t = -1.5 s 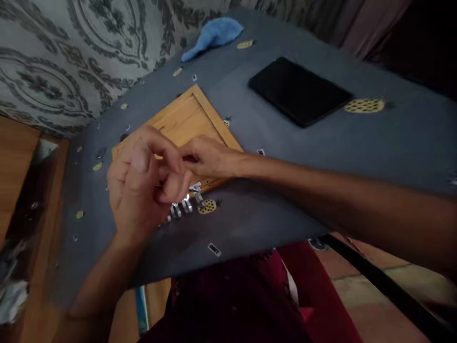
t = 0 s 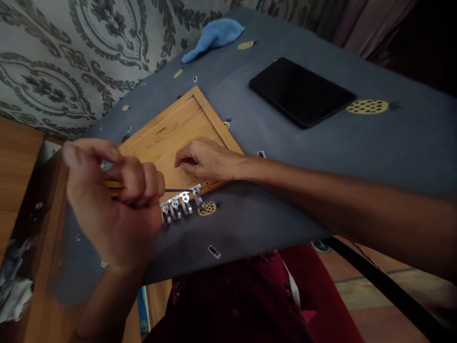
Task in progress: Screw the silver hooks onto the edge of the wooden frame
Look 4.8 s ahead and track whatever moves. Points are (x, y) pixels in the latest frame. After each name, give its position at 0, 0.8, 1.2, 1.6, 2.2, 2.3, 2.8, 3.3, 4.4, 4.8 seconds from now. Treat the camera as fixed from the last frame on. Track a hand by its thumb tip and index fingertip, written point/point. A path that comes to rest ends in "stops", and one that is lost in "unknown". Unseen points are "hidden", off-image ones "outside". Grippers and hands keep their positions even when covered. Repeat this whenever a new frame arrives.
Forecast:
yellow and black screwdriver: (132, 188) (149, 183) (131, 184) (137, 182) stops
silver metal hook: (103, 158) (103, 158) (103, 158) (103, 158) (103, 158) (103, 158) (102, 158) (102, 158) (173, 194) (210, 192)
left hand: (86, 138)/(120, 161) (121, 128)/(143, 162) (97, 121)/(123, 161) (121, 176)/(111, 153) (142, 171)/(153, 161) (126, 166)/(134, 157) unknown
right hand: (186, 165)/(177, 168) (187, 165)/(177, 169) (186, 166)/(177, 170) (181, 164)/(176, 166) (162, 170)/(177, 168) (160, 169)/(176, 167) (165, 165)/(180, 165) (166, 165)/(180, 165) (176, 206)/(179, 206) (210, 208)/(216, 216)

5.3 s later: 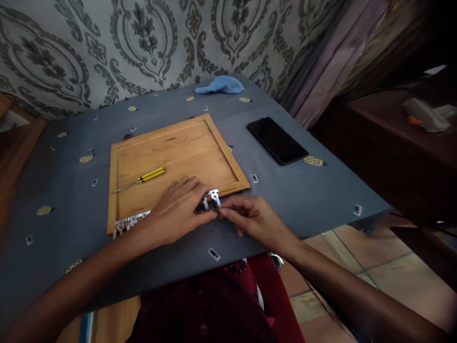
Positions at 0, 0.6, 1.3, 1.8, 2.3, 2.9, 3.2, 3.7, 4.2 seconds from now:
left hand: (214, 213)/(209, 198) (220, 211)/(209, 197) (221, 210)/(211, 198) (219, 210)/(212, 198) (221, 217)/(211, 195) (219, 213)/(207, 197) (218, 210)/(211, 197) (223, 217)/(209, 196) (217, 220)/(205, 198)
right hand: (218, 210)/(218, 218) (219, 209)/(222, 220) (233, 208)/(223, 202) (231, 210)/(218, 203) (232, 212)/(217, 204) (232, 211)/(215, 203) (232, 211)/(215, 202) (230, 211)/(215, 202) (225, 213)/(213, 203)

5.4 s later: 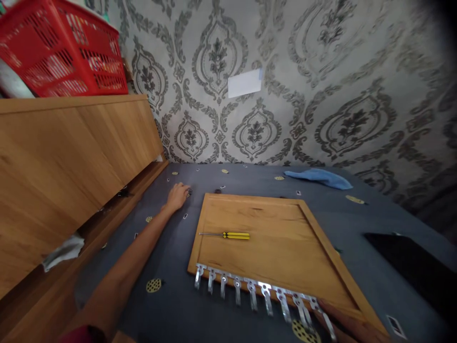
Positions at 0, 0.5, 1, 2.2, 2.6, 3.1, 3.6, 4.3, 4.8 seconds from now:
yellow and black screwdriver: (227, 235) (227, 235) (227, 235) (227, 235) (227, 235) (227, 235) (227, 235) (228, 233) (305, 234)
silver metal hook: hidden hidden (328, 325) (320, 317) stops
small screw: hidden (186, 194) (190, 197) (318, 301) (318, 302) (315, 306) stops
left hand: (191, 193)/(189, 187) (189, 195)/(188, 189) (189, 197)/(188, 191) (319, 298)/(305, 299) (315, 299)/(306, 298) (312, 283)/(305, 285) (266, 266)/(265, 268) (232, 239)/(231, 234) (321, 246)/(311, 219)

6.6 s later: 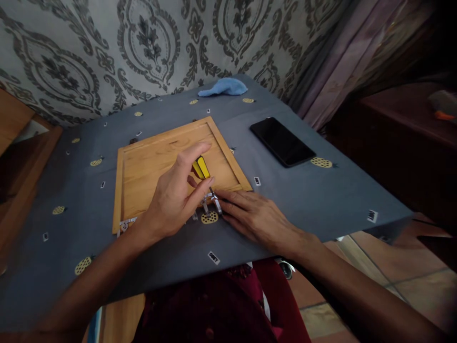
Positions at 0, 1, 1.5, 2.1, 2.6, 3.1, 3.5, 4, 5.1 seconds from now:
yellow and black screwdriver: (206, 174) (211, 166) (208, 168) (208, 167) (207, 166) (203, 164) (208, 168) (208, 168) (213, 170)
left hand: (208, 180)/(212, 145) (216, 167)/(230, 147) (216, 167)/(223, 146) (215, 167)/(222, 147) (212, 167)/(222, 141) (204, 167)/(228, 142) (207, 171)/(222, 145) (205, 171)/(224, 147) (211, 175)/(227, 148)

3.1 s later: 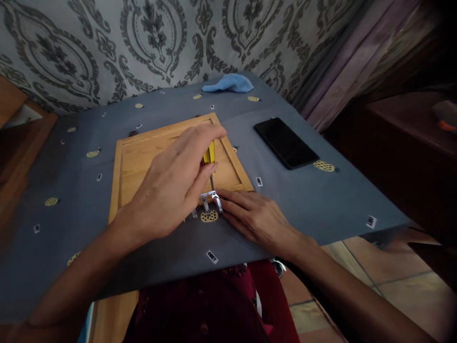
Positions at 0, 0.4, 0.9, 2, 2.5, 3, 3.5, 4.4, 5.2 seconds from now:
yellow and black screwdriver: (210, 160) (213, 165) (213, 165) (219, 167) (212, 161) (217, 167) (219, 168) (216, 167) (214, 164)
left hand: (210, 164)/(238, 138) (212, 169)/(230, 142) (210, 168)/(232, 144) (216, 172)/(236, 144) (214, 163)/(229, 137) (215, 170)/(234, 147) (218, 170)/(233, 149) (214, 170)/(238, 147) (209, 168)/(240, 144)

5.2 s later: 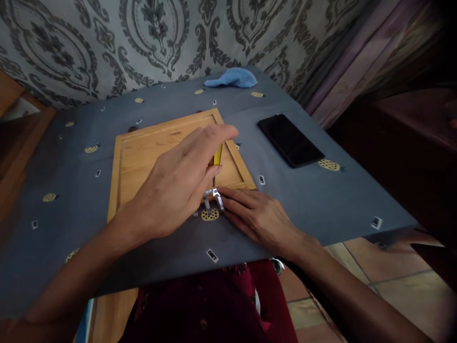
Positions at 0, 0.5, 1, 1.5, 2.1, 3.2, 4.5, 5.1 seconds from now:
left hand: (212, 165)/(246, 140) (214, 170)/(240, 143) (216, 170)/(245, 147) (216, 170)/(247, 148) (216, 165)/(238, 140) (211, 163)/(239, 136) (219, 166)/(241, 143) (222, 166)/(241, 140)

